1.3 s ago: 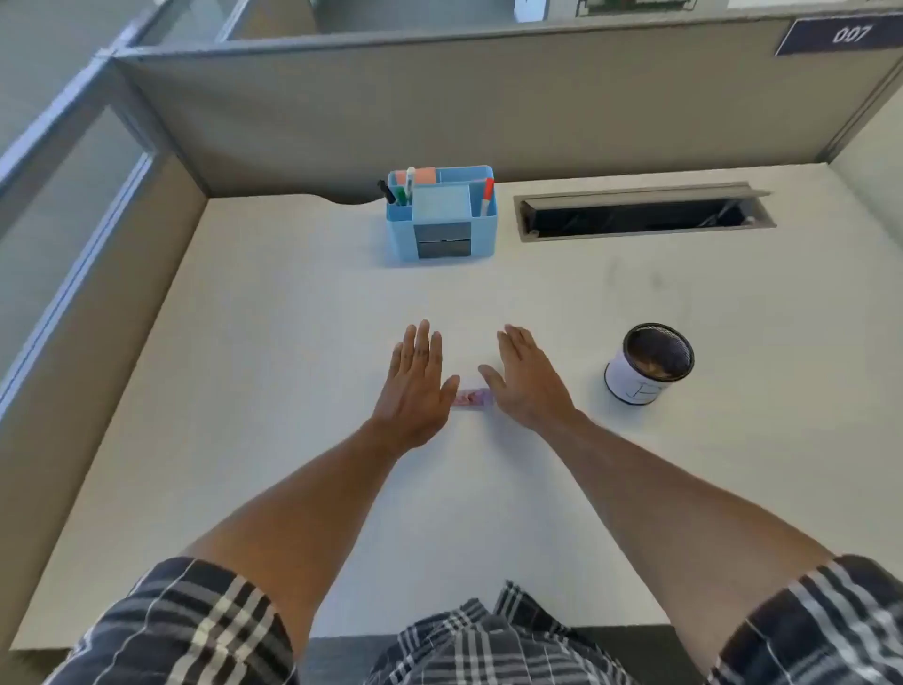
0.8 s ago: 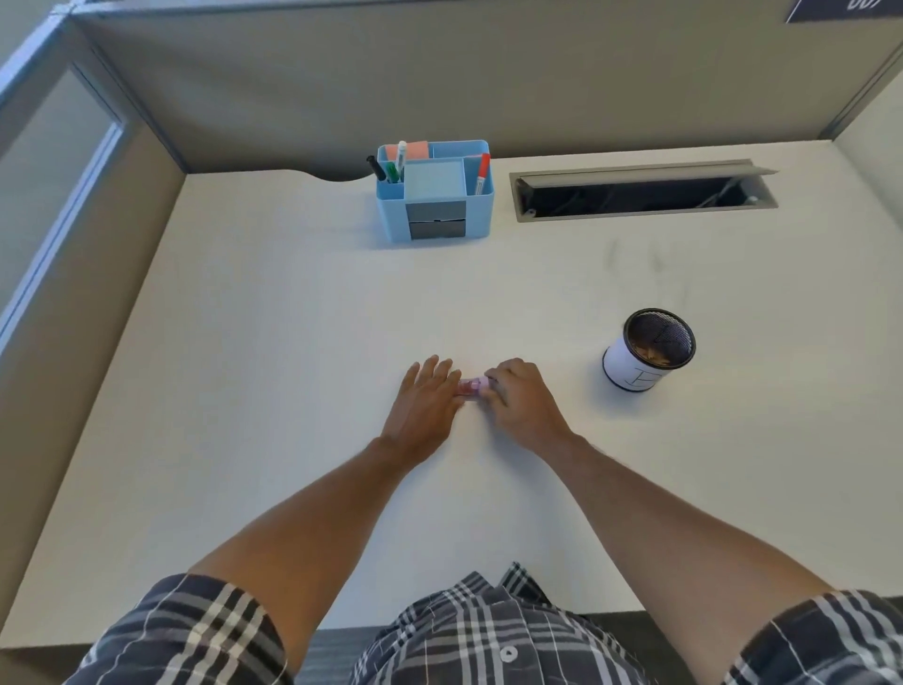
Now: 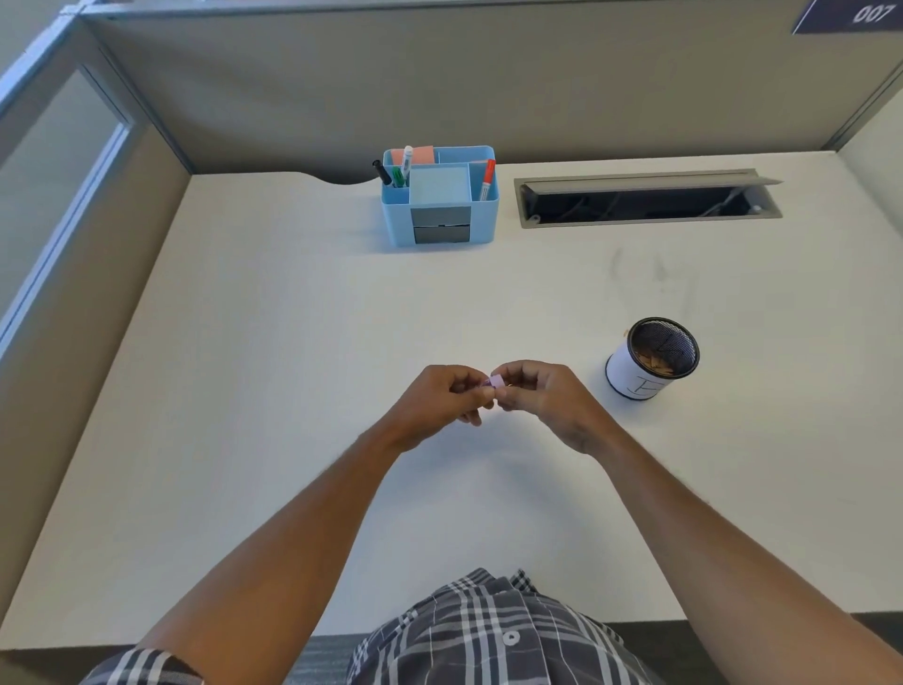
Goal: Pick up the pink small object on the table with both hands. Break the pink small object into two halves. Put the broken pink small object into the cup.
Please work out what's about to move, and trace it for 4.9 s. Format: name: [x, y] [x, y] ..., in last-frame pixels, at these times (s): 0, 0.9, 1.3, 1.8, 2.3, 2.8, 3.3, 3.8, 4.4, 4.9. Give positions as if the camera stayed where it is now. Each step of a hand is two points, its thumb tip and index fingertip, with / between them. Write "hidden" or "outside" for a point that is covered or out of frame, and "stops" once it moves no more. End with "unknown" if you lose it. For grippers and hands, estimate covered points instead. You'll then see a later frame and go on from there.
small pink translucent pencil sharpener: [490, 384] [495, 378] [528, 359] [632, 327] [672, 335] [657, 333] [659, 321] [668, 324] [680, 342] [670, 334]
left hand: [493, 391]/[494, 395] [494, 382]/[501, 382] [517, 382]/[538, 356] [630, 324]/[629, 299] [660, 327]/[669, 325] [645, 324]/[665, 302] [650, 337]/[665, 275] [659, 332]/[671, 275] [618, 335]/[640, 286] [640, 338]/[653, 299]
right hand: [493, 388]/[490, 385] [502, 381]/[495, 378] [572, 358]/[569, 345] [723, 325]/[720, 319] [731, 335]/[735, 328] [708, 335]/[709, 333] [670, 332]/[660, 319] [677, 330]/[664, 307] [700, 332]/[690, 329] [694, 334]/[689, 317]

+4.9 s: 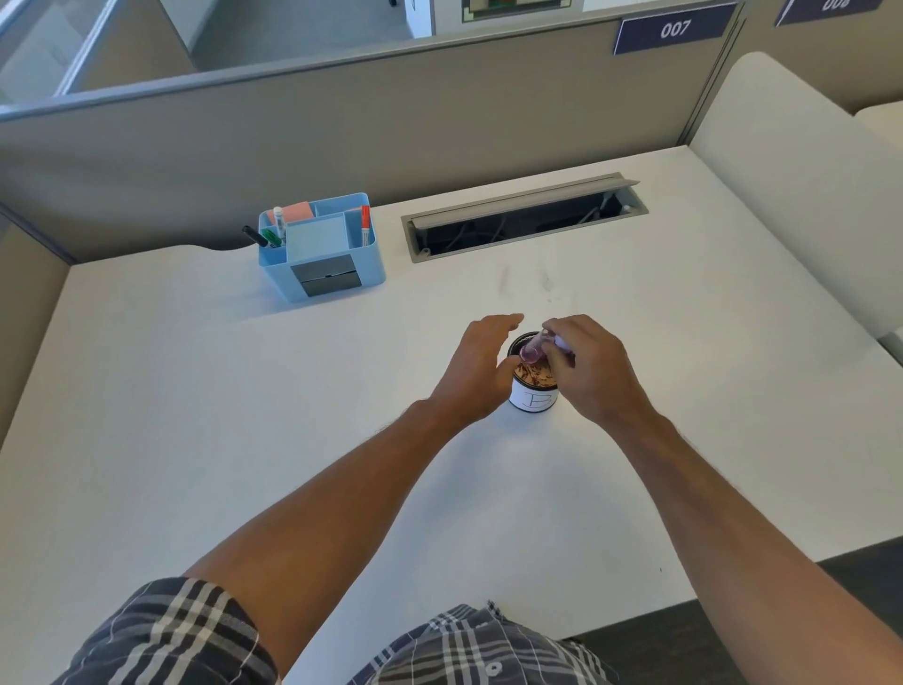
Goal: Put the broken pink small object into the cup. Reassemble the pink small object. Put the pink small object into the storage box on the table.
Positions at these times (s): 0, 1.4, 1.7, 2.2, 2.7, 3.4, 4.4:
small pink translucent pencil sharpener: [535, 349] [507, 336] [505, 335] [507, 337] [476, 343] [330, 307] [326, 247]
left hand: [512, 356]/[516, 318] [486, 346]/[488, 329] [487, 347]/[488, 330] [486, 348]/[487, 334] [464, 357]/[463, 340] [315, 323]/[318, 308] [305, 254]/[312, 248]
right hand: [556, 345]/[550, 330] [526, 340]/[523, 316] [522, 336]/[523, 320] [520, 343]/[519, 322] [493, 349]/[491, 334] [367, 414]/[380, 379] [365, 416]/[377, 386]

